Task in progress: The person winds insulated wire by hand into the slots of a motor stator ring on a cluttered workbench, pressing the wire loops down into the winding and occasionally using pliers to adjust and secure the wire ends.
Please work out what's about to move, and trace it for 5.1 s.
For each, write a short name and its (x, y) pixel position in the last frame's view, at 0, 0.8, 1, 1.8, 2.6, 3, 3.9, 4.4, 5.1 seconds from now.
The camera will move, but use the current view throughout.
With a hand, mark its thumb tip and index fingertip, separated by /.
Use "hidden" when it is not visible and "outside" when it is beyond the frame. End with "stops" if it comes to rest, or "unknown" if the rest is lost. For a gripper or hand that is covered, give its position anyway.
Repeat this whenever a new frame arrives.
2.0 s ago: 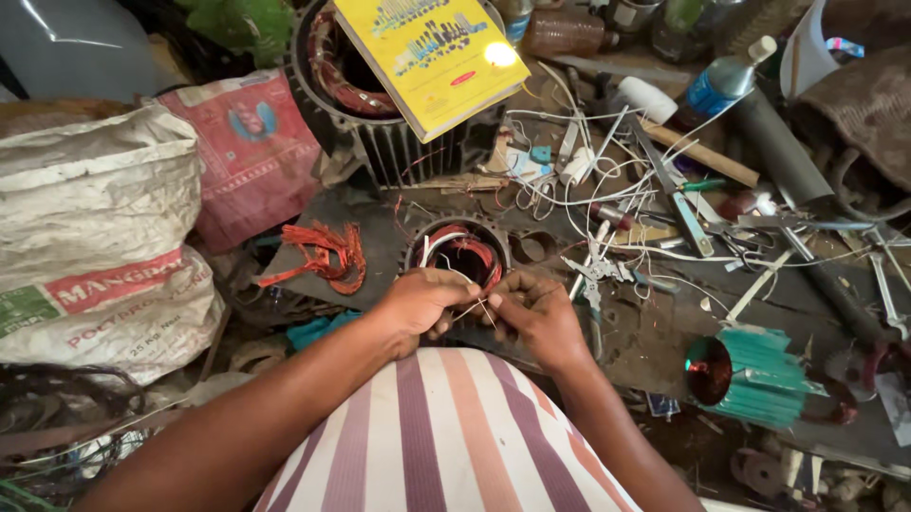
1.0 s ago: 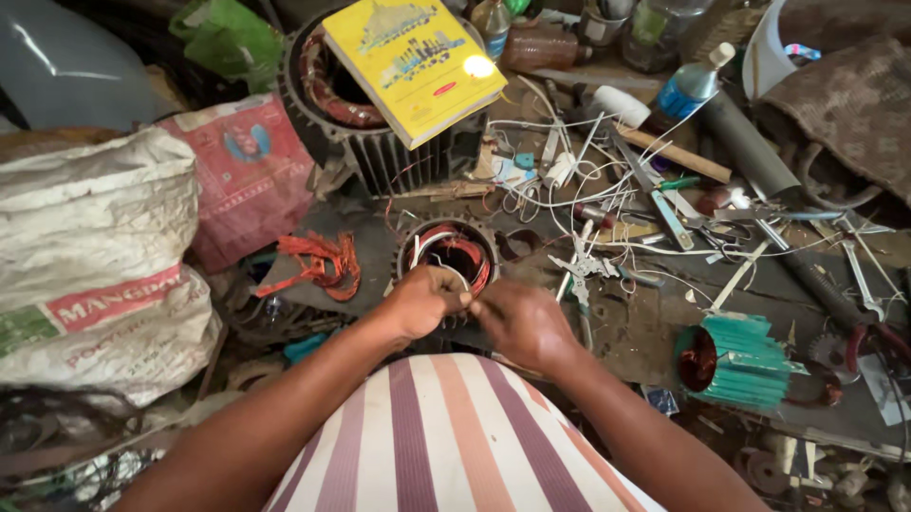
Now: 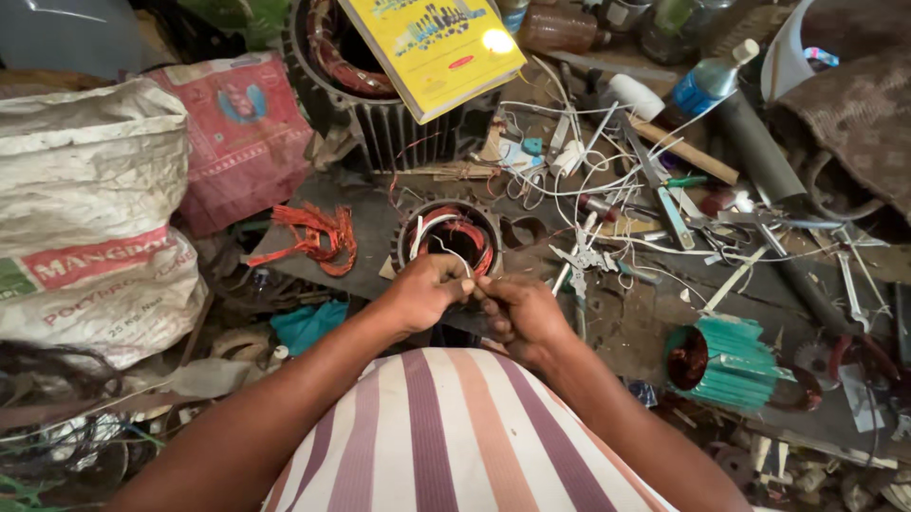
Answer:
white-sleeved lead wire with copper end: (464, 265) (461, 263) (452, 265) (462, 253) (459, 247) (463, 260) stops
left hand: (472, 285)/(467, 293) (459, 283)/(451, 296) (458, 280)/(447, 294) (474, 278)/(470, 283) (472, 269)/(465, 270) (472, 281)/(467, 287) (473, 280)/(470, 289) (470, 281)/(463, 292) (466, 280)/(461, 292)
right hand: (477, 292)/(480, 303) (485, 274)/(487, 277) (529, 273)/(535, 251) (494, 293)/(492, 278) (488, 259)/(477, 241) (490, 281)/(492, 301) (505, 279)/(518, 266) (488, 285)/(492, 288) (591, 299)/(615, 296)

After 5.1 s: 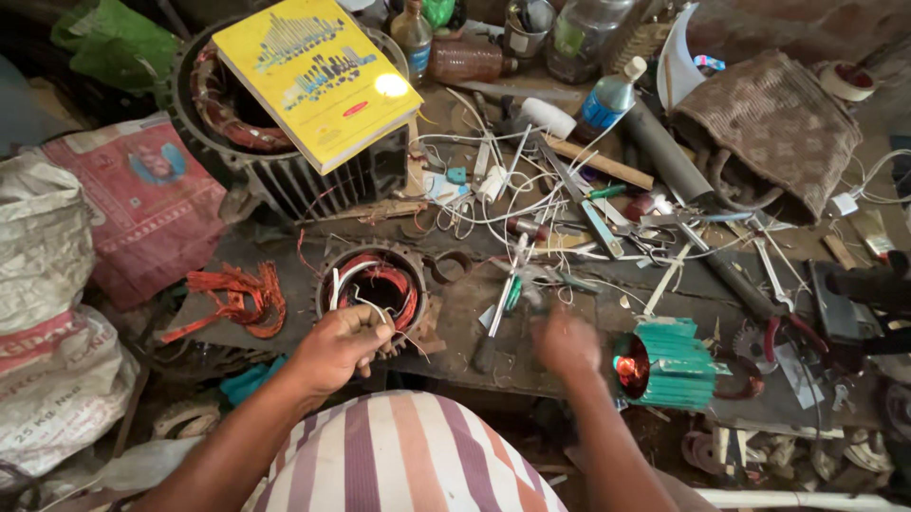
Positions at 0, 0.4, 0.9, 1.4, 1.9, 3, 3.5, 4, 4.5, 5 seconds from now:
wire stripper pliers with teal-grey handles: (531, 279) (721, 236) (657, 251) (475, 328) (515, 282) (454, 365) (454, 358) (464, 365) (473, 372) (465, 368)
right hand: (534, 321)/(558, 313) (678, 295)/(682, 280) (686, 388)/(638, 349) (548, 394)/(510, 377) (534, 368)/(497, 320) (493, 407)/(461, 338) (493, 398)/(455, 328) (500, 404)/(471, 356) (517, 384)/(490, 372) (491, 399)/(477, 391)

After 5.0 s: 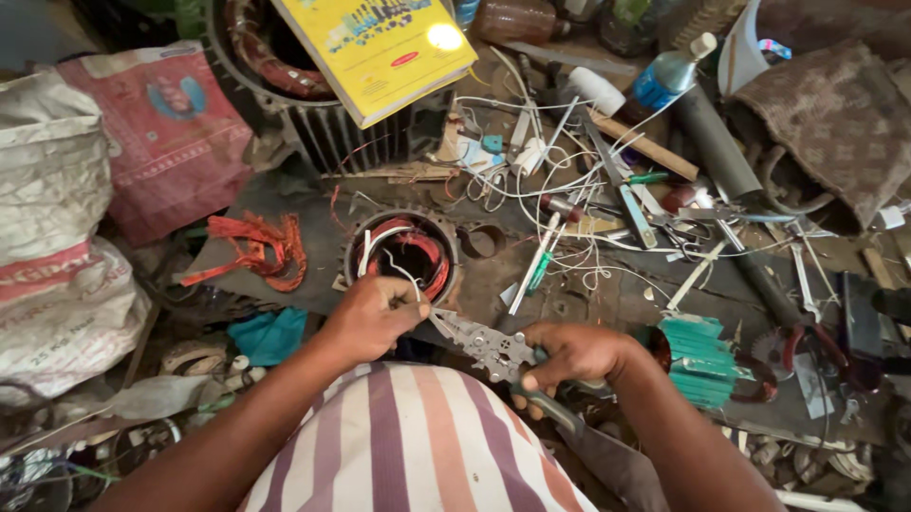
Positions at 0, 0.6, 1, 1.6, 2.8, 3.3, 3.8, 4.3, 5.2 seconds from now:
white-sleeved lead wire with copper end: (414, 283) (404, 276) (399, 276) (405, 279) (402, 281) (390, 282) (393, 284) (398, 278) (402, 275)
wire stripper pliers with teal-grey handles: (498, 353) (504, 348) (564, 305) (546, 290) (546, 290) (546, 290) (545, 289) (546, 365) (501, 344)
left hand: (428, 308)/(420, 318) (420, 298)/(418, 311) (409, 298)/(410, 305) (416, 301)/(415, 310) (410, 303)/(408, 311) (395, 300)/(398, 309) (401, 301)/(404, 307) (407, 299)/(406, 307) (410, 299)/(413, 306)
right hand: (523, 388)/(507, 376) (544, 398)/(534, 378) (563, 328)/(585, 285) (438, 331)/(431, 310) (424, 296)/(419, 306) (532, 336)/(566, 297) (574, 338)/(583, 266) (580, 417)/(568, 356) (549, 381)/(527, 340)

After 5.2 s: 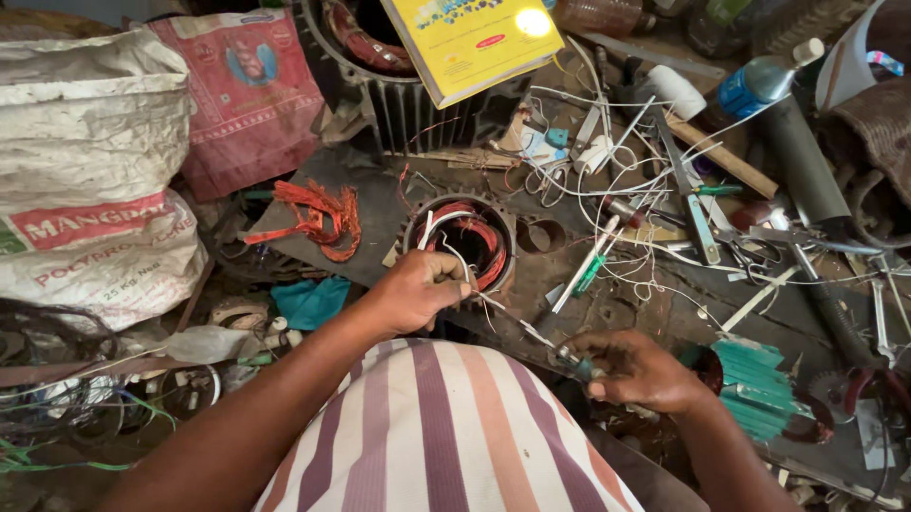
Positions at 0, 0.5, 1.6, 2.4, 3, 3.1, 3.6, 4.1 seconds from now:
white-sleeved lead wire with copper end: (463, 263) (463, 264) (414, 262) (451, 265) (456, 262) (454, 262) (451, 265) (433, 260)
wire stripper pliers with teal-grey handles: (548, 344) (548, 341) (666, 284) (624, 275) stops
left hand: (468, 288)/(469, 295) (468, 290)/(465, 297) (419, 282)/(422, 286) (456, 285)/(452, 295) (463, 289)/(459, 297) (464, 285)/(458, 294) (458, 289)/(455, 299) (437, 279)/(440, 284)
right hand: (596, 389)/(575, 344) (595, 385)/(573, 349) (627, 297)/(674, 290) (483, 327)/(478, 298) (487, 287)/(485, 296) (495, 283)/(509, 263) (503, 309)/(503, 294) (613, 328)/(645, 307)

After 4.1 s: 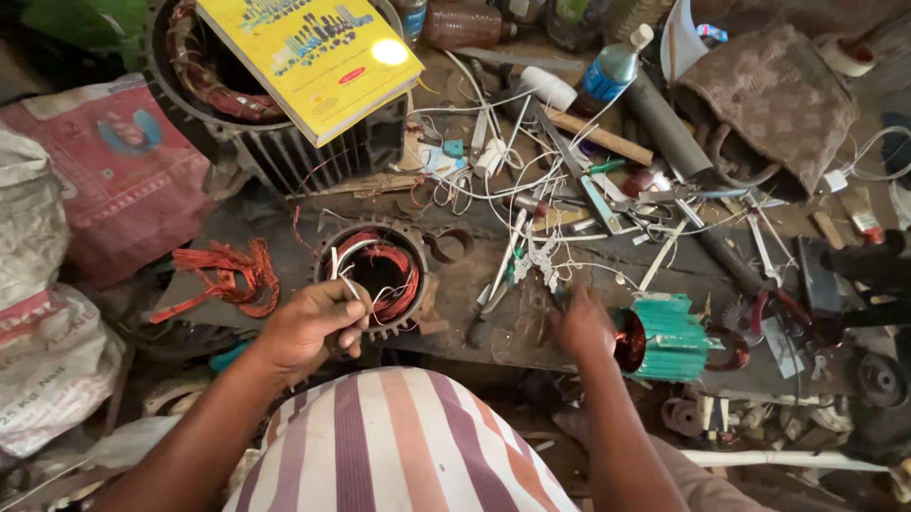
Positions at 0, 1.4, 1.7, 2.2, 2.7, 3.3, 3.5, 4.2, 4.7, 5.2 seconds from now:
white-sleeved lead wire with copper end: (352, 289) (293, 297) (293, 297) (332, 289) (333, 291) (333, 289) (336, 292) stops
wire stripper pliers with teal-grey handles: (538, 262) (490, 385) (481, 402) (469, 392) (424, 376) (423, 371) (421, 367) (421, 369) (420, 369) (433, 369)
left hand: (359, 306)/(364, 310) (347, 412)/(376, 368) (405, 426)/(413, 403) (335, 311)/(335, 317) (334, 317)/(345, 317) (334, 316)/(347, 317) (335, 319)/(342, 318) (336, 323)/(341, 322) stops
right hand: (544, 310)/(568, 283) outside/(475, 384) (375, 510)/(429, 354) (483, 467)/(506, 358) (451, 437)/(447, 361) (447, 426)/(435, 365) (448, 422)/(435, 362) (445, 427)/(434, 365) (435, 423)/(436, 359) (460, 417)/(444, 355)

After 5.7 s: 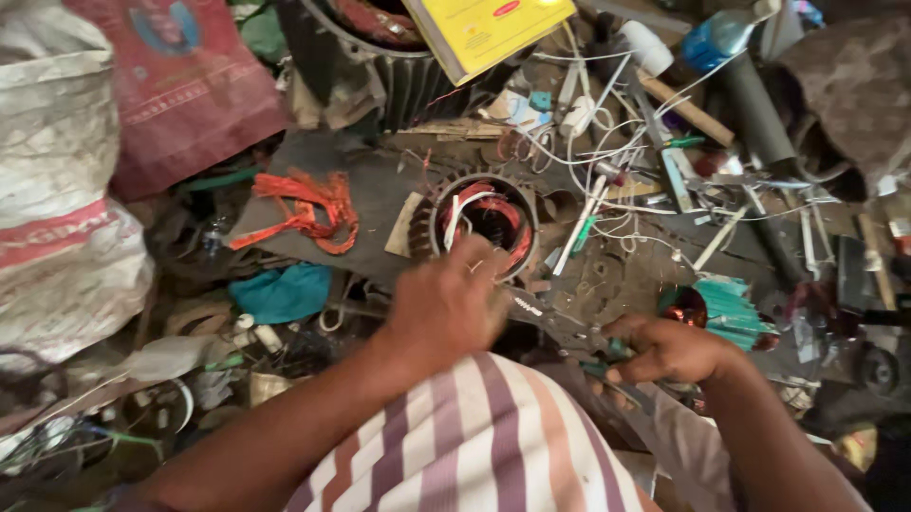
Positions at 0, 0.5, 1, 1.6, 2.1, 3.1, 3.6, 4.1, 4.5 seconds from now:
white-sleeved lead wire with copper end: (470, 228) (491, 251) (491, 251) (499, 251) stops
wire stripper pliers with teal-grey handles: (574, 336) (608, 360) (608, 341) (591, 316) (587, 318) (587, 353) (566, 343) (646, 343) (584, 330)
left hand: (511, 309)/(510, 272) (585, 345)/(586, 327) (576, 330)/(582, 314) (498, 271)/(496, 277) (504, 273)/(500, 288) (505, 276)/(497, 280) (506, 273)/(501, 279) (507, 269)/(498, 283) (509, 271)/(498, 290)
right hand: (611, 381)/(603, 373) (609, 380)/(592, 375) (609, 377)/(641, 323) (652, 353)/(659, 309) (637, 356)/(653, 309) (627, 411)/(600, 378) (641, 414)/(594, 402) (670, 411)/(672, 365) (626, 386)/(629, 352)

